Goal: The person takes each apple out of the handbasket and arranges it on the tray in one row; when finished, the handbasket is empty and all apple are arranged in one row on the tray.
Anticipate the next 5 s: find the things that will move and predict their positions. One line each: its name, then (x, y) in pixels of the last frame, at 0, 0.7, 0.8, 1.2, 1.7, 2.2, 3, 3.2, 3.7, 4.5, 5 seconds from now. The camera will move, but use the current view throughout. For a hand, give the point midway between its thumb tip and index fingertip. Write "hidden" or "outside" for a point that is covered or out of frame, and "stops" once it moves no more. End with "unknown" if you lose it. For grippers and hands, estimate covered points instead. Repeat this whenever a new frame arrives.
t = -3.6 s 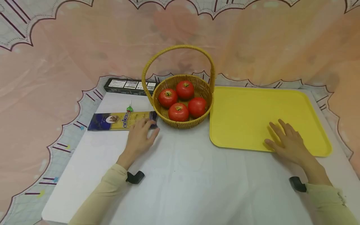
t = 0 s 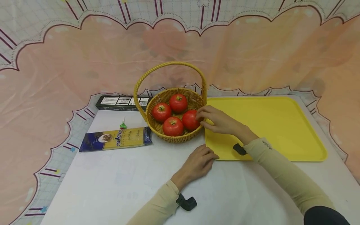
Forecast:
red apple: (191, 120) (188, 118) (187, 117) (185, 116) (185, 116) (188, 113) (199, 115) (205, 112) (207, 112) (209, 111) (212, 110)
right hand: (195, 122) (184, 118) (183, 118) (178, 119) (177, 117) (179, 115) (191, 116) (196, 114) (198, 112) (201, 110) (203, 110)

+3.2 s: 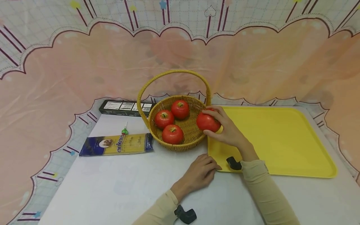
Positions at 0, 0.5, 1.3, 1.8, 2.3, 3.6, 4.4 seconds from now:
red apple: (209, 121) (211, 121) (213, 120) (216, 119) (219, 119) (226, 122) (224, 125)
right hand: (199, 123) (202, 121) (204, 119) (206, 118) (209, 117) (216, 120) (215, 124)

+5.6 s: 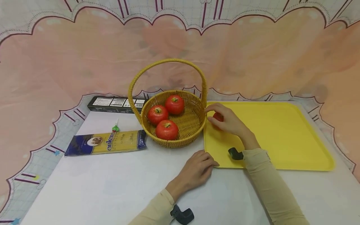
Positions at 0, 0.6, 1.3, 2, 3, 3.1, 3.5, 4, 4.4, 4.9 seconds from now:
red apple: (167, 130) (167, 130) (167, 130) (166, 131) (171, 127) (172, 126) (179, 122) (186, 119) (193, 116) (199, 114)
right hand: (204, 115) (188, 122) (168, 129) (159, 133) (162, 126) (164, 126) (170, 123) (178, 120) (185, 116) (193, 114)

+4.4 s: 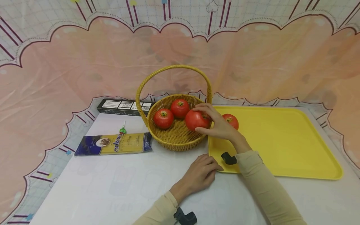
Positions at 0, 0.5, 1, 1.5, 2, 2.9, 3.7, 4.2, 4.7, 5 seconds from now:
red apple: (198, 121) (203, 119) (208, 117) (216, 115) (224, 114) (234, 114) (244, 116) (247, 118) (250, 119) (250, 122)
right hand: (190, 120) (198, 119) (203, 117) (211, 115) (218, 113) (227, 111) (236, 112) (240, 113) (242, 115) (242, 116)

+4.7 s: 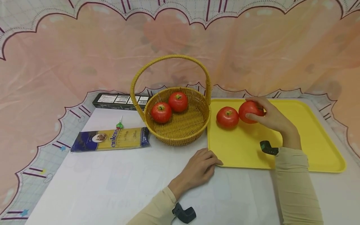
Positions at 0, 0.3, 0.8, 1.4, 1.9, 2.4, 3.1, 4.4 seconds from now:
right hand: (243, 107) (243, 109) (241, 113) (240, 113) (238, 115) (237, 115) (237, 105) (198, 113)

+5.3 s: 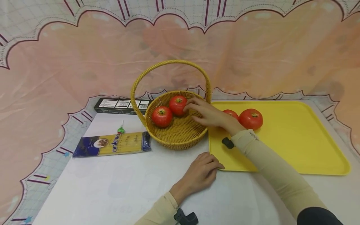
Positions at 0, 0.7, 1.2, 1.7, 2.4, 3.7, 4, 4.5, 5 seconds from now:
red apple: (178, 106) (178, 106) (178, 106) (178, 106) (179, 107) (183, 110) (185, 110) (187, 110) (190, 113)
right hand: (184, 114) (177, 108) (173, 109) (172, 109) (171, 111) (175, 113) (176, 113) (178, 112) (182, 115)

